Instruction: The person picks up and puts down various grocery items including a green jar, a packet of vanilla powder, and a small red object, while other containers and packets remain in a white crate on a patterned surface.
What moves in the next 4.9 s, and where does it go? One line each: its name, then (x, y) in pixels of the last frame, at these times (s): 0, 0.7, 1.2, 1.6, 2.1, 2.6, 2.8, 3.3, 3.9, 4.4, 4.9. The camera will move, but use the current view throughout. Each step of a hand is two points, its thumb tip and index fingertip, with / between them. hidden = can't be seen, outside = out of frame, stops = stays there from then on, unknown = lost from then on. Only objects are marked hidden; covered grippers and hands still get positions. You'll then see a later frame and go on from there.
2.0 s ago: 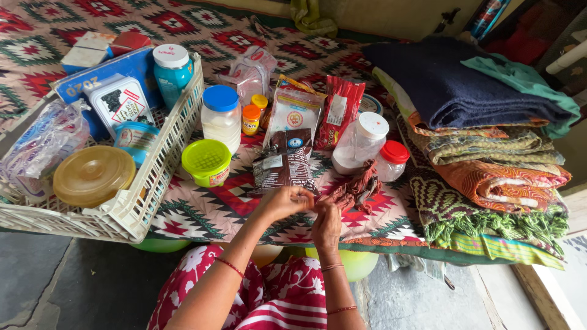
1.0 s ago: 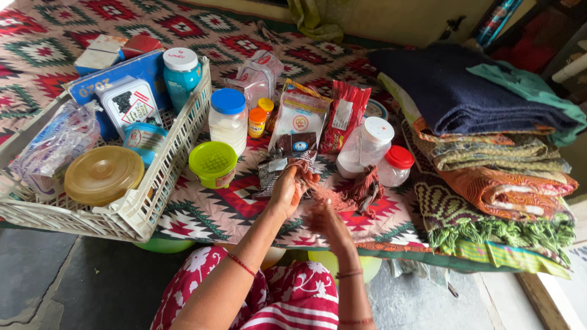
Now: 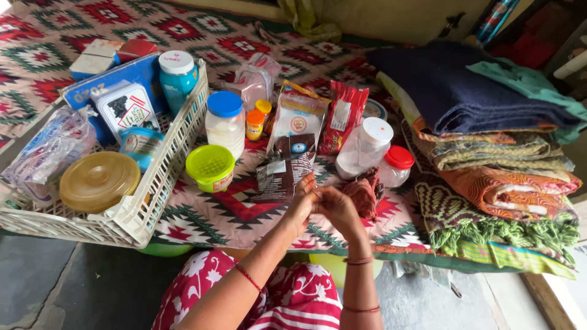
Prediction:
reddish-brown cloth rag: (360, 194) (332, 197) (346, 193) (324, 193) (335, 209) (322, 188) (320, 188) (330, 185) (329, 197) (304, 206) (311, 177)
left hand: (320, 191)/(314, 176) (309, 194)/(306, 186) (335, 181)/(337, 172) (322, 162)/(319, 163) (325, 207)/(319, 204) (315, 173)/(309, 176) (308, 165)/(312, 168) (301, 180)/(293, 167) (299, 184)/(280, 166) (294, 189)/(298, 193) (269, 177)/(267, 167)
right hand: (333, 210)/(329, 197) (328, 220)/(321, 208) (363, 190)/(362, 186) (349, 198)/(360, 175) (374, 182)/(360, 181) (365, 190)/(353, 184) (333, 187)/(312, 185) (345, 179)/(347, 169) (355, 190)/(343, 200) (320, 198)/(321, 190) (311, 183)/(319, 175)

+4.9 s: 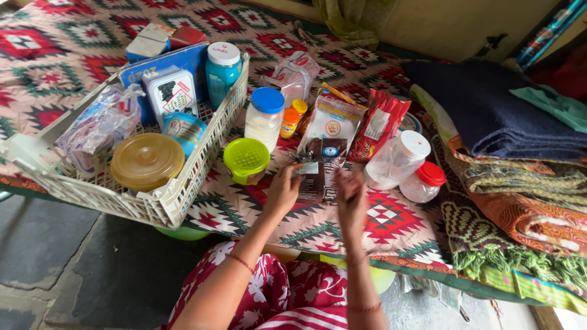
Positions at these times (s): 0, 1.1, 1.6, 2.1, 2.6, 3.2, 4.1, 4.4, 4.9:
reddish-brown cloth rag: (341, 181) (347, 212) (344, 215) (349, 211) (323, 166) (345, 158) (318, 148) (305, 160) (299, 173)
dark brown printed packet: (318, 171) (321, 174) (326, 176) (332, 173) (327, 177) (333, 170) (312, 183) (318, 184) (320, 178)
left hand: (300, 175)/(298, 166) (296, 194)/(283, 177) (311, 185)/(298, 153) (325, 174)/(324, 152) (316, 179)/(315, 159) (325, 171)/(311, 149) (284, 150)/(285, 151) (282, 148)/(280, 151) (276, 166)/(270, 162)
right hand: (340, 187)/(349, 180) (348, 216)/(350, 205) (348, 225)/(346, 211) (358, 212)/(354, 207) (330, 166)/(329, 160) (348, 160)/(354, 151) (321, 156)/(325, 145) (309, 167)/(310, 151) (302, 177)/(305, 160)

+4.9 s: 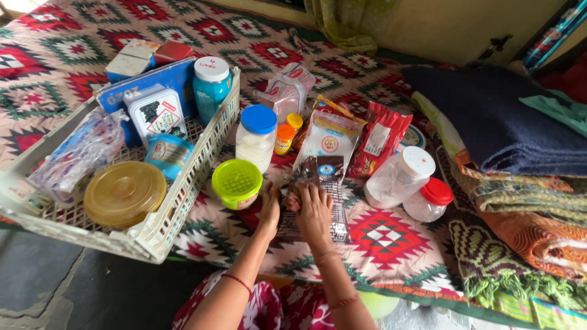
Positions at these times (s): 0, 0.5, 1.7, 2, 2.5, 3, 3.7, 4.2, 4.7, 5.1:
reddish-brown cloth rag: (294, 196) hidden (300, 173) (316, 167) (312, 169) (324, 178) (329, 193) (334, 203) (314, 180) (328, 202)
left hand: (272, 186)/(268, 180) (266, 191)/(275, 185) (272, 194)/(275, 188) (296, 196)/(284, 187) (299, 199)/(284, 188) (301, 200)/(287, 185) (329, 210)/(322, 188) (322, 219)/(321, 206) (306, 211)/(304, 206) (306, 211)/(308, 194)
right hand: (298, 201)/(300, 182) (287, 194)/(289, 185) (305, 175)/(304, 175) (320, 171)/(316, 171) (316, 169)/(316, 159) (330, 182)/(329, 172) (336, 198)/(334, 180) (343, 204)/(338, 193) (320, 182)/(317, 169) (336, 207)/(333, 189)

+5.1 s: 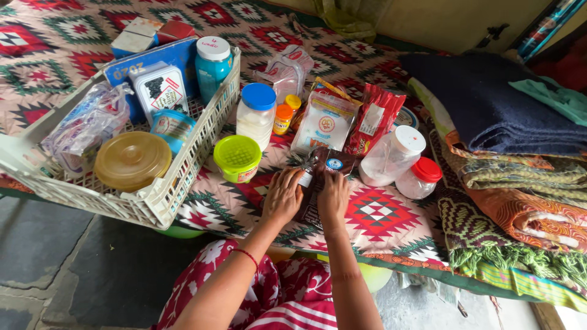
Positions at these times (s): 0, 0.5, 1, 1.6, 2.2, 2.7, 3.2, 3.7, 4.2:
reddish-brown cloth rag: (321, 182) (304, 196) (306, 203) (308, 212) (328, 169) (327, 199) (321, 178) (327, 156) (318, 186)
left hand: (300, 188)/(302, 172) (287, 193)/(282, 173) (272, 208)/(257, 172) (265, 210)/(264, 180) (321, 187)/(316, 168) (319, 188)/(314, 167) (309, 191)/(315, 167) (319, 188)/(314, 168) (317, 195)/(306, 169)
right hand: (329, 186)/(326, 169) (310, 198)/(307, 183) (288, 169)/(287, 167) (307, 221)/(304, 216) (330, 171)/(331, 157) (331, 207)/(333, 192) (328, 177)/(326, 163) (333, 151)/(334, 146) (321, 188)/(321, 179)

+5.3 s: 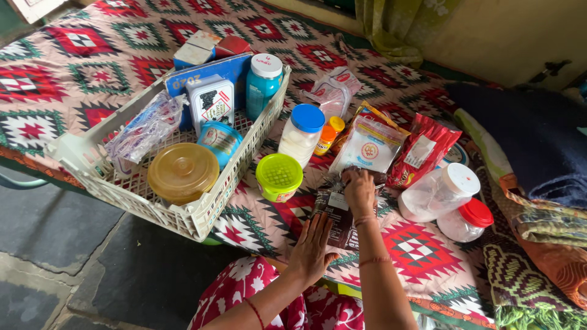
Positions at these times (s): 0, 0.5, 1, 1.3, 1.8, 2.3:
reddish-brown cloth rag: (348, 176) (356, 196) (365, 218) (371, 233) (383, 220) (360, 235)
dark brown printed packet: (343, 209) (354, 210) (354, 209) (355, 203) (353, 204) (351, 209)
left hand: (341, 254)/(329, 219) (333, 255)/(326, 219) (318, 208)/(324, 199) (342, 210)/(340, 191) (341, 198)/(329, 182) (338, 196)/(332, 189)
right hand: (353, 180)/(348, 171) (327, 183)/(325, 179) (304, 235)/(307, 214) (374, 237)/(373, 225) (390, 209)/(384, 199) (359, 228)/(366, 213)

